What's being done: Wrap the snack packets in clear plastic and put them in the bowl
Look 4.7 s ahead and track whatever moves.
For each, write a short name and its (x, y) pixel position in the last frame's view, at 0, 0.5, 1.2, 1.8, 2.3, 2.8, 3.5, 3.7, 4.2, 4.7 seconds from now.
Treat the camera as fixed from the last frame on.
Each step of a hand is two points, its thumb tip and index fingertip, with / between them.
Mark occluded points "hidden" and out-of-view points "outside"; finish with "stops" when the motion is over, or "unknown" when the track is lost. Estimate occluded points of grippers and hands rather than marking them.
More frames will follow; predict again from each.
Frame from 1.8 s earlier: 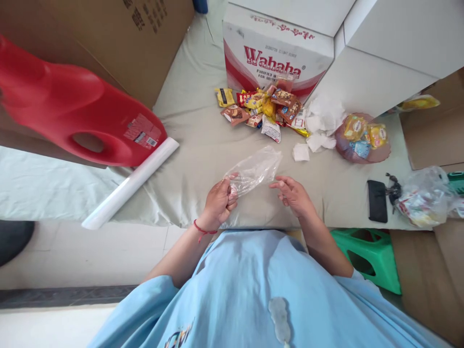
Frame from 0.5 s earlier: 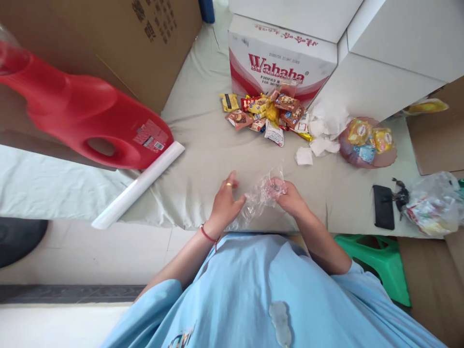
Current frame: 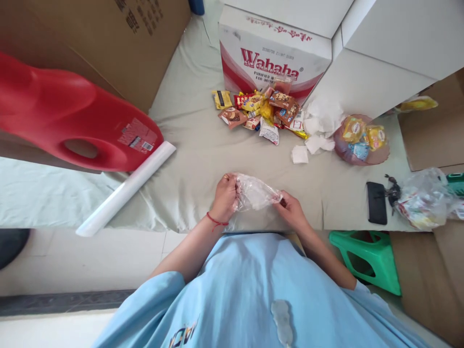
clear plastic wrap sheet: (256, 193) (255, 204) (254, 197) (253, 188) (246, 188) (255, 195) (260, 190) stops
red and white snack packet: (297, 123) (297, 123) (297, 123) (297, 123) (297, 123) (297, 123) (297, 123) (297, 123) (299, 121) (262, 174)
left hand: (240, 175)/(236, 178) (241, 179)/(238, 193) (243, 189)/(246, 196) unknown
right hand: (270, 200)/(271, 200) (275, 202)/(270, 199) (261, 178)/(263, 171) (277, 190)/(284, 175) (269, 155)/(268, 159) (275, 164)/(274, 168) (285, 164)/(281, 173) (292, 166)/(290, 175) (300, 127)/(296, 120) (277, 173)/(270, 173)

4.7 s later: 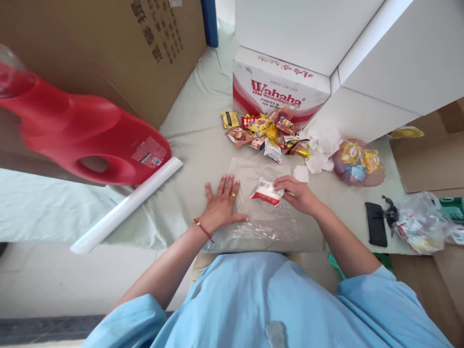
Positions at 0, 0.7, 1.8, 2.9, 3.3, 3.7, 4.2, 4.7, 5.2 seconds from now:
clear plastic wrap sheet: (260, 205) (260, 205) (258, 189) (257, 185) (254, 193) (255, 194) (257, 196) (264, 196) (261, 196)
red and white snack packet: (267, 192) (257, 199) (259, 197) (263, 197) (255, 198) (252, 196) (254, 198) (264, 197) (262, 197)
left hand: (247, 215)/(239, 182) (247, 215)/(238, 182) (225, 191)/(226, 199) (262, 201)/(266, 199) (244, 198)/(254, 197) (242, 190)/(259, 182) (238, 185)/(233, 179) (264, 205)/(269, 204) (262, 211)/(266, 206)
right hand: (281, 192)/(274, 192) (261, 203)/(251, 194) (282, 192)/(281, 196) (264, 175)/(264, 175) (261, 201)/(251, 195) (257, 205)/(248, 201) (263, 213)/(252, 202) (274, 211)/(264, 207) (274, 194)/(274, 196)

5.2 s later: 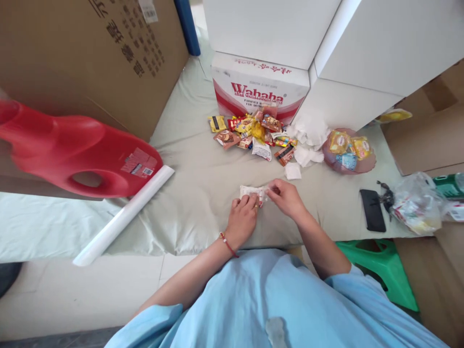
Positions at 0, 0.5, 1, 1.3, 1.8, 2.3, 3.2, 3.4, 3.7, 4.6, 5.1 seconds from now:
clear plastic wrap sheet: (254, 194) (242, 192) (308, 170) (341, 160) (349, 161) stops
red and white snack packet: (254, 195) (241, 193) (308, 170) (341, 160) (349, 161) stops
clear plastic wrap sheet: (293, 171) (293, 171) (293, 171) (293, 171) (290, 171) (268, 197) (267, 214) (268, 216) (262, 217) (263, 219) (263, 222)
left hand: (256, 208)/(260, 204) (223, 225)/(230, 223) (227, 219)/(233, 215) (225, 219)/(233, 211) (226, 222)/(233, 216) (266, 209)/(263, 205) (252, 223)/(247, 224) (249, 223)/(241, 221) (253, 217)/(256, 224) (253, 231)/(259, 231) (253, 228)/(249, 213)
right hand: (265, 191)/(266, 193) (238, 204)/(238, 193) unknown

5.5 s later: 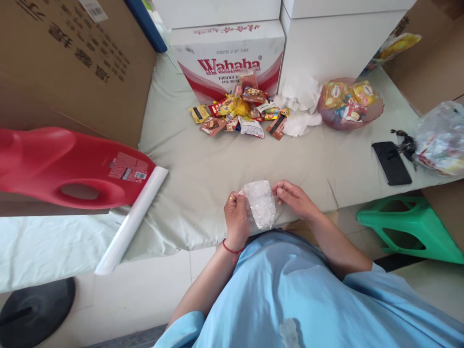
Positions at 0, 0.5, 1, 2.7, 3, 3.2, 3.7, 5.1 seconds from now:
clear plastic wrap sheet: (259, 203) (250, 201) (255, 202) (253, 198) (260, 195) (259, 195) (253, 201) (249, 196)
right hand: (274, 191)/(273, 195) (277, 184)/(280, 191) (265, 191)/(266, 198) (278, 186)/(279, 190) (293, 182)/(294, 186) (290, 182)/(292, 186) (267, 191)/(267, 193) (273, 189)/(269, 191)

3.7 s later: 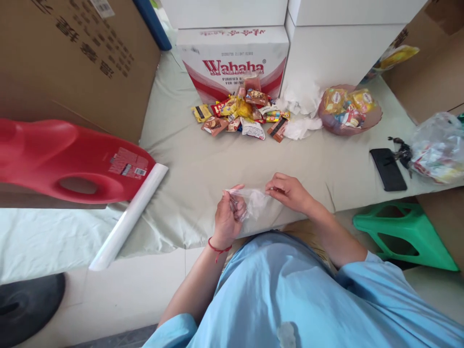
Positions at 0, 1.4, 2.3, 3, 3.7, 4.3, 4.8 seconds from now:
clear plastic wrap sheet: (253, 201) (249, 196) (263, 191) (258, 181) (264, 174) (255, 169) (248, 173)
left hand: (226, 188)/(242, 187) (215, 187)/(229, 186) (243, 199)/(237, 177) (230, 184)/(243, 195) (221, 174)/(222, 182) (232, 181)/(230, 183) (224, 177)/(225, 181)
right hand: (267, 192)/(267, 193) (273, 190)/(269, 192) (275, 177)/(277, 180) (281, 179)/(284, 184) (295, 174)/(297, 179) (263, 180)/(269, 178) (263, 179)/(272, 182)

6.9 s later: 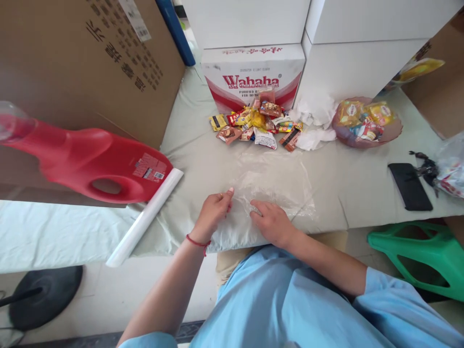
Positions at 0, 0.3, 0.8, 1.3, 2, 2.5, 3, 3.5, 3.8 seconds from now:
clear plastic wrap sheet: (274, 189) (270, 186) (274, 189) (280, 190) (287, 199) (275, 184) (270, 187) stops
left hand: (235, 189)/(231, 206) (250, 205)/(244, 213) (222, 216)/(220, 215) (257, 201)/(264, 199) (279, 200)/(276, 185) (247, 163)/(248, 168) (232, 163)/(233, 161) (241, 176)/(243, 168) (229, 167)/(228, 159)
right hand: (255, 217)/(252, 217) (251, 221)/(247, 217) (247, 221)/(241, 209) (249, 219)/(243, 208) (248, 218)/(240, 205) (245, 223)/(239, 207) stops

